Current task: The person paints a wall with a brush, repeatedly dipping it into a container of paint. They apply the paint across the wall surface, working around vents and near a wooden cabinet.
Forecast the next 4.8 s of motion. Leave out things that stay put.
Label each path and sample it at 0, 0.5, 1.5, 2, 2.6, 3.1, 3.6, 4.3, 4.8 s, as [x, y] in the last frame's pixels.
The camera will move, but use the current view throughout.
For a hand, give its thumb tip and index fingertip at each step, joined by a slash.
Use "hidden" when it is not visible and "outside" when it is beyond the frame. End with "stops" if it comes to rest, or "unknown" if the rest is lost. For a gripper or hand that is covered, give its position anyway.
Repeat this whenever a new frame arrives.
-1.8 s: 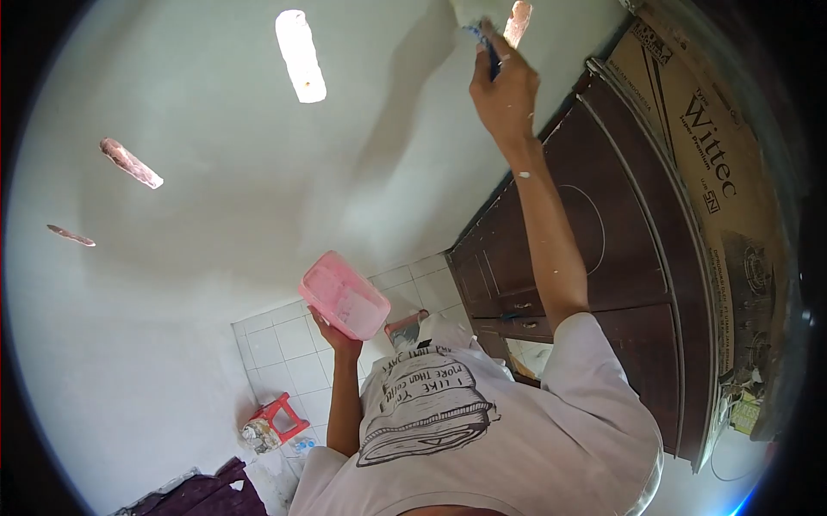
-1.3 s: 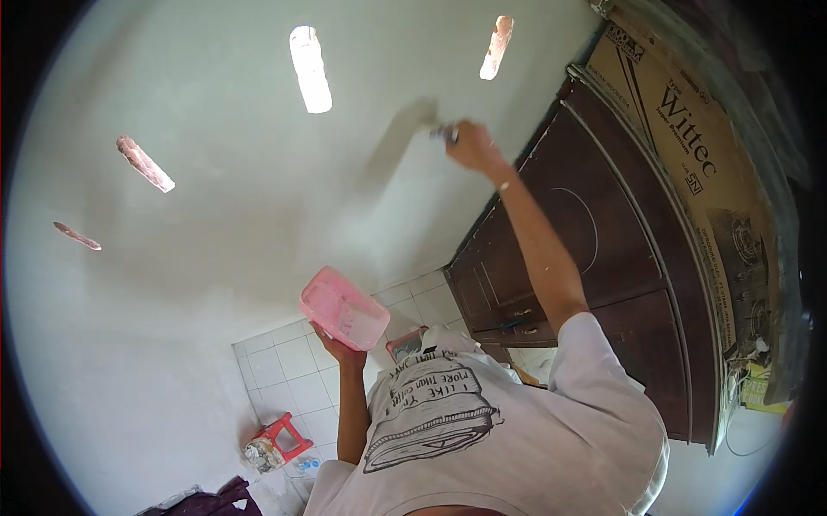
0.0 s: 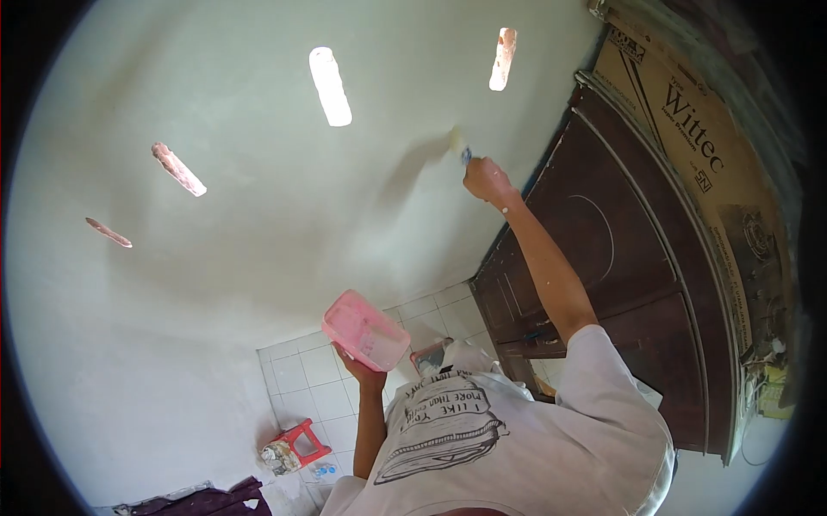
blue-handled paintbrush: [465, 154] [476, 99] [441, 175] [437, 183] [398, 163] [388, 104] [392, 253] [431, 295] [424, 334]
pink plastic paint container: hidden [365, 330] [360, 323] [360, 321] [353, 321] [355, 318] [354, 311] [386, 304] [397, 308]
right hand: [470, 161]/[477, 163] [478, 121]/[487, 128] [451, 189]/[455, 194] [450, 198]/[449, 200] [407, 182]/[408, 176] [392, 125]/[405, 130] [404, 262]/[409, 270] [450, 305]/[446, 290] [440, 338]/[438, 326]

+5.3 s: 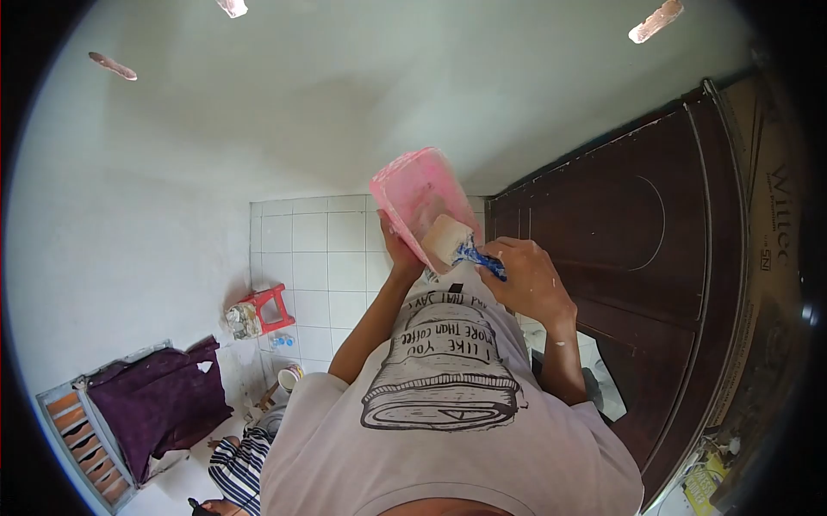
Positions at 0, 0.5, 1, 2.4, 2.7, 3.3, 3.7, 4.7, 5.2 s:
blue-handled paintbrush: [464, 250] [448, 254] [445, 254] [492, 225] [508, 216] [503, 162] [528, 82] hidden outside
pink plastic paint container: [425, 206] [431, 221] hidden [441, 199] [439, 193] [407, 161] [381, 174] [391, 171] [395, 169]
right hand: [487, 266]/[486, 252] [467, 265]/[467, 249] [465, 271]/[465, 256] [509, 243]/[510, 225] [522, 236]/[522, 221] [515, 183]/[508, 197] [535, 109]/[528, 86] unknown

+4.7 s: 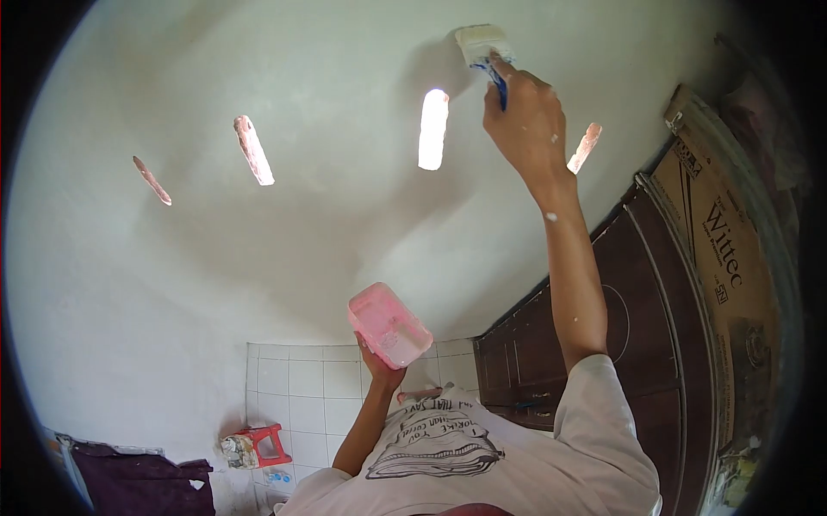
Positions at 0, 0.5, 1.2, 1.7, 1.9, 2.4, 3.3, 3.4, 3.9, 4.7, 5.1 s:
blue-handled paintbrush: [490, 62] [473, 107] [433, 95] [439, 93] [458, 39] [454, 51] [432, 111] [471, 60] [479, 50] [470, 155] [500, 42]
right hand: [499, 94]/[494, 66] [493, 118]/[495, 104] [451, 127]/[450, 111] [447, 107]/[448, 99] [471, 67]/[468, 47] [469, 72]/[467, 63] [457, 140]/[443, 124] [486, 95]/[473, 71] [494, 77]/[490, 58] [474, 180]/[474, 160] [511, 74]/[502, 60]

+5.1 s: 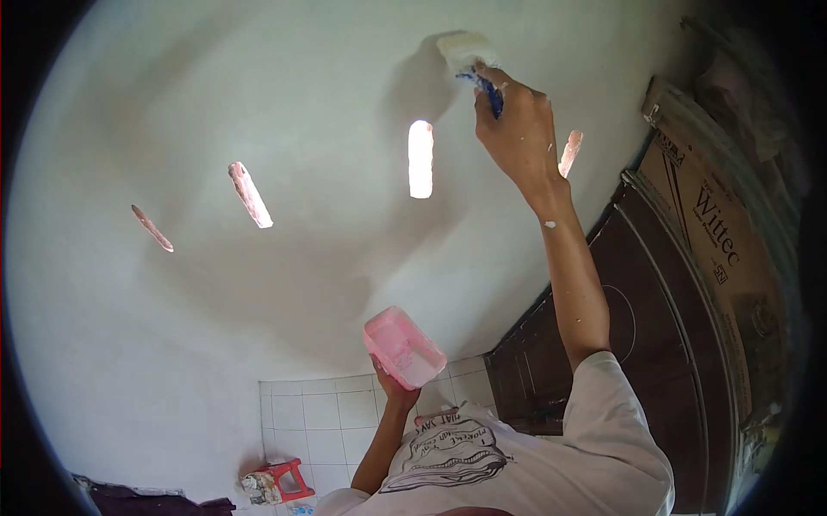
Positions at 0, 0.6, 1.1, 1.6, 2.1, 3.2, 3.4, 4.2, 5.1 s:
blue-handled paintbrush: [476, 70] [465, 116] [454, 231] [449, 228] [484, 147] [454, 250] [474, 128] [496, 52] [462, 196]
left hand: [371, 353]/[391, 335] [369, 356]/[390, 337] [373, 356]/[394, 338] [376, 362]/[395, 343] [376, 370]/[395, 352] [373, 366]/[393, 347] [375, 361]/[395, 342] [369, 355]/[388, 337] [369, 348]/[387, 328]
right hand: [489, 101]/[479, 87] [476, 135]/[474, 124] [465, 237]/[462, 230] [452, 250]/[451, 228] [487, 167]/[491, 164] [464, 260]/[469, 259] [480, 146]/[489, 157] [502, 74]/[499, 58] [468, 204]/[472, 182]

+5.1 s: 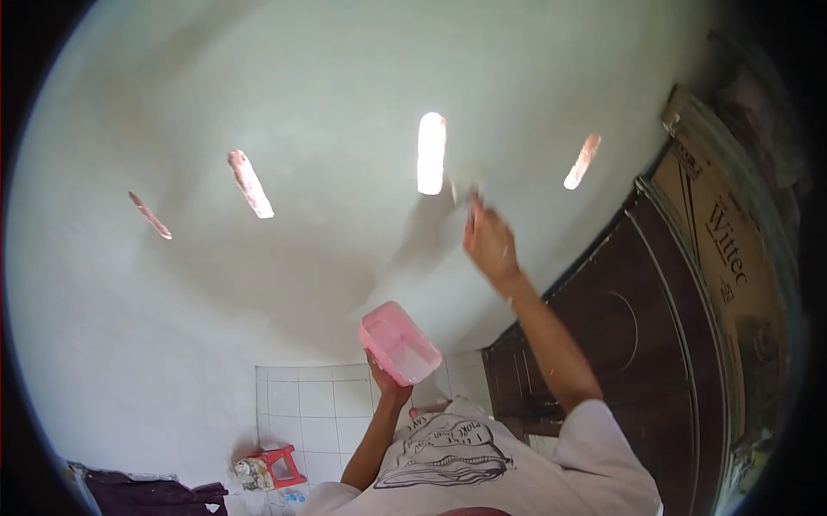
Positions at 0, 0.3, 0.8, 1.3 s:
blue-handled paintbrush: [470, 195] [460, 167] [416, 272] [415, 197]
pink plastic paint container: [399, 343] [391, 346] [383, 351] [386, 352]
left hand: [366, 345]/[385, 326] [358, 352]/[377, 331] [348, 362]/[364, 340] [350, 362]/[369, 341]
right hand: [477, 204]/[482, 180] [474, 187]/[465, 168] [426, 265]/[418, 255] [431, 212]/[426, 186]

